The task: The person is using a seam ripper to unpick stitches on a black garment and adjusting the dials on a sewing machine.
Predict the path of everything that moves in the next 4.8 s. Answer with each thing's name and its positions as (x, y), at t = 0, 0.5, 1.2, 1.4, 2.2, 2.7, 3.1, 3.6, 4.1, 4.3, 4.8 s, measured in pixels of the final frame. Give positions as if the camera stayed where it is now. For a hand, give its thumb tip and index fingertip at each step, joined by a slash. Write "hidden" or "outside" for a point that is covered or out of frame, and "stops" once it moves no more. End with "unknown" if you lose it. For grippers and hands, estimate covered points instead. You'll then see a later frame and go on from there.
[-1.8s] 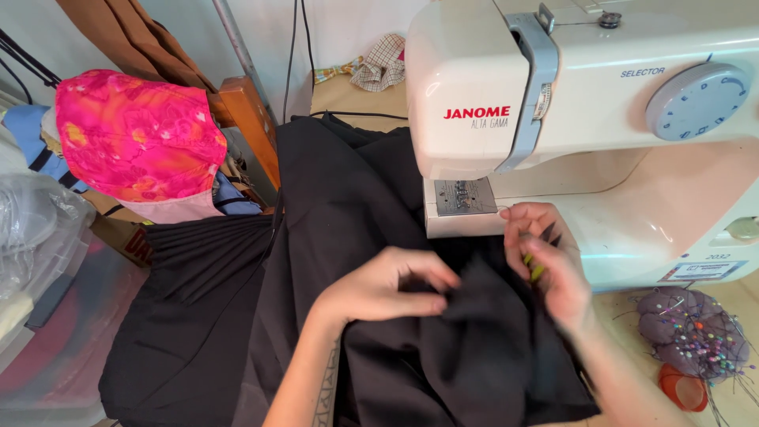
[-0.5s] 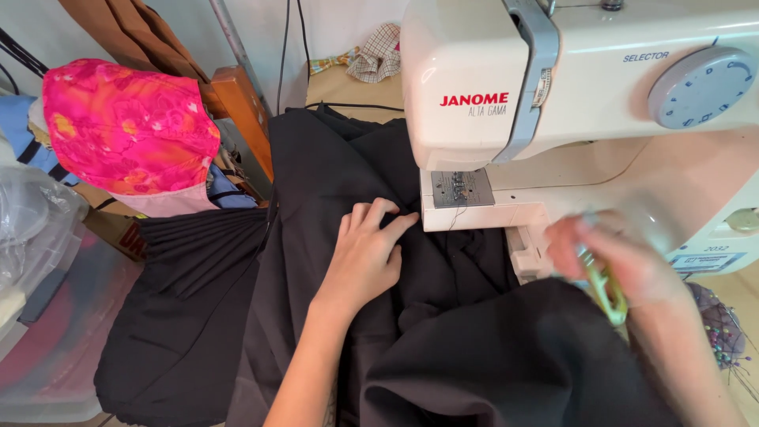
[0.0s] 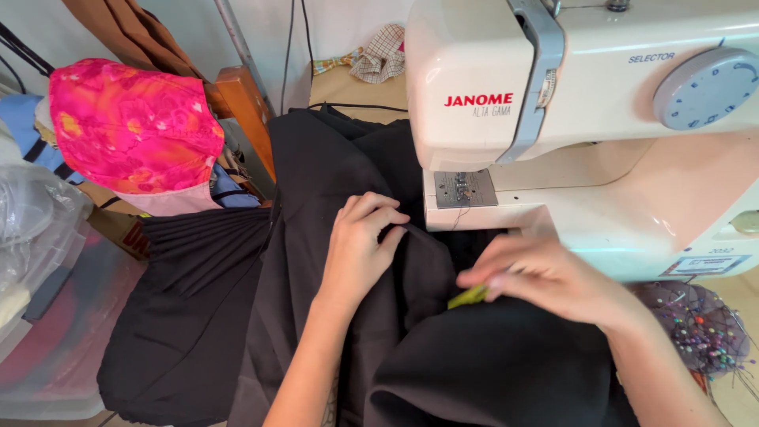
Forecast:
black fabric garment: (403, 297) (399, 296) (391, 298) (389, 297) (385, 284) (380, 280) (384, 279) (390, 285) stops
yellow-green thread snips: (477, 292) (475, 252) (537, 313) (514, 288) (466, 258) (436, 253) (502, 258) (520, 251) (528, 245) (530, 244) (520, 251)
left hand: (399, 228)/(406, 222) (383, 216)/(393, 211) (379, 213)/(388, 210) (381, 216)/(390, 211) (383, 217)/(390, 212) (349, 212)/(368, 198) (337, 215)/(355, 205) (347, 221)/(362, 214) (388, 220)/(385, 220) (394, 217)/(392, 215) (427, 243)/(405, 245)
right hand: (491, 281)/(465, 282) (483, 220)/(464, 241) (465, 272)/(499, 314) (446, 252)/(474, 297) (421, 214)/(433, 252) (422, 278)/(436, 277) (465, 241)/(459, 237) (485, 212)/(480, 216) (510, 193)/(516, 209) (520, 186)/(528, 207) (515, 191)/(511, 210)

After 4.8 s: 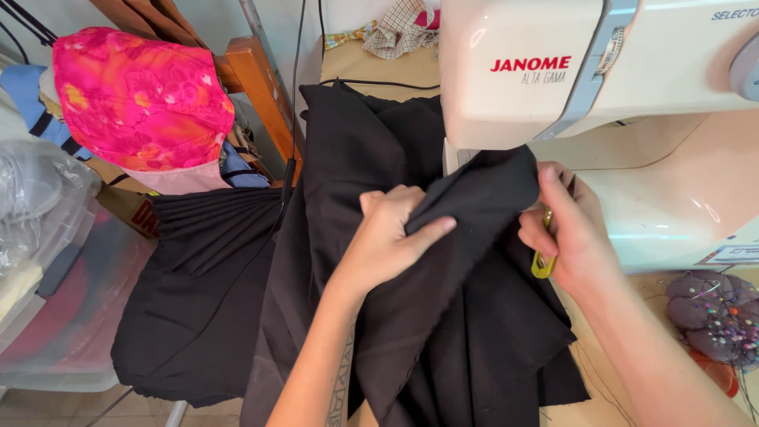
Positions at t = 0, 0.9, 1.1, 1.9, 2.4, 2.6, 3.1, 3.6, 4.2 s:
yellow-green thread snips: (549, 235) (505, 258) (505, 261) (511, 275) (524, 259) (531, 254) (542, 244) (542, 246) (539, 258)
left hand: (450, 225)/(425, 227) (416, 182)/(399, 206) (413, 177)/(398, 206) (435, 200)/(416, 211) (415, 186)/(409, 208) (417, 190)/(414, 206) (403, 184)/(396, 215) (401, 201)/(405, 215) (443, 208)/(441, 207)
right hand: (546, 171)/(540, 191) (461, 229)/(472, 249) (466, 223)/(461, 232) (475, 229)/(483, 251) (489, 220)/(501, 240) (511, 203)/(508, 213) (548, 186)/(535, 216) (557, 191)/(548, 228) (528, 187)/(530, 208)

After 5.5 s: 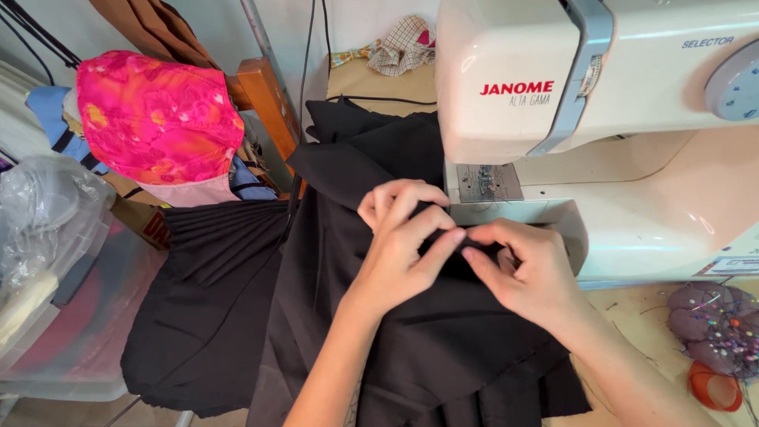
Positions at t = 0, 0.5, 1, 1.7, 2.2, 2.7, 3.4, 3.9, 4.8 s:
black fabric garment: (409, 287) (411, 287) (409, 286) (411, 287) (413, 284) (411, 285) (416, 274) stops
yellow-green thread snips: hidden (529, 251) (514, 256) (500, 270) (538, 254) (495, 281) (521, 265) stops
left hand: (464, 234)/(445, 239) (451, 227)/(425, 233) (463, 236)/(438, 244) (468, 239)/(439, 252) (461, 249)/(454, 213) (454, 234)/(462, 240) (494, 227)/(467, 184) (485, 205)/(485, 198) (489, 231)/(486, 234)
right hand: (477, 253)/(468, 236) (494, 249)/(484, 221) (478, 248)/(470, 249) (457, 257)/(459, 240) (496, 266)/(518, 272) (461, 282)/(490, 295) (505, 234)/(510, 240) (490, 240)/(495, 254) (505, 241)/(507, 254)

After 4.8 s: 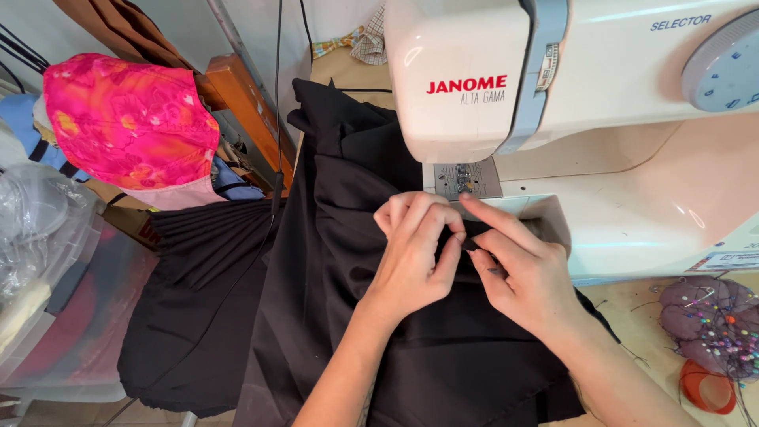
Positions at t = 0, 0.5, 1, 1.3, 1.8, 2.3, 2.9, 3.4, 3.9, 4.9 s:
yellow-green thread snips: (498, 270) (494, 264) (493, 269) (491, 261) (508, 248) (520, 246) (513, 294) (507, 300) (508, 295) (529, 240)
left hand: (461, 233)/(457, 236) (437, 215)/(440, 224) (436, 215)/(439, 222) (433, 216)/(441, 219) (401, 198)/(396, 176) (436, 210)/(432, 221) (435, 194)/(440, 185) (425, 191)/(444, 197) (449, 205)/(443, 188) (445, 201)/(442, 183)
right hand: (479, 242)/(481, 255) (465, 239)/(477, 255) (468, 240)/(476, 253) (465, 238)/(476, 254) (478, 227)/(482, 239) (491, 217)/(494, 233) (467, 237)/(467, 268) (467, 229)/(474, 248) (470, 221)/(473, 248) (499, 215)/(488, 218)

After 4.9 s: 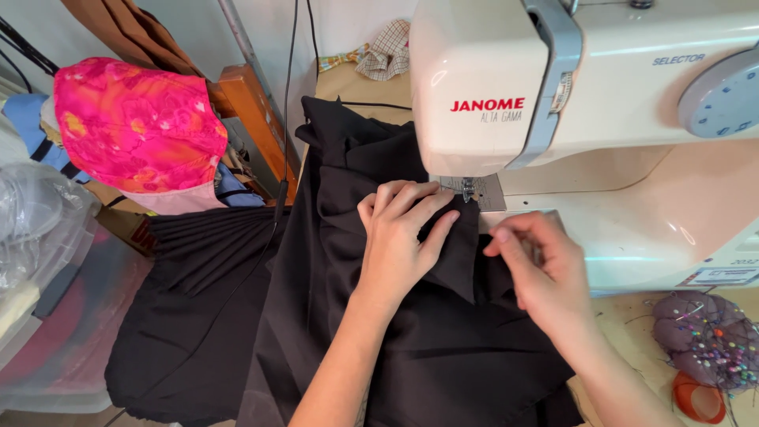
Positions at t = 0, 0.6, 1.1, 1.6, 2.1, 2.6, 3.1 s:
black fabric garment: (394, 287) (409, 280) (409, 281) (407, 283) (400, 280) stops
yellow-green thread snips: (534, 255) (622, 229) outside outside (548, 201) (542, 210) (590, 215)
right hand: (505, 230)/(494, 232) (640, 95)/outside (682, 108)/outside (691, 159)/outside (541, 125)/(530, 122) (524, 140)/(505, 140) (547, 191)/(552, 214)

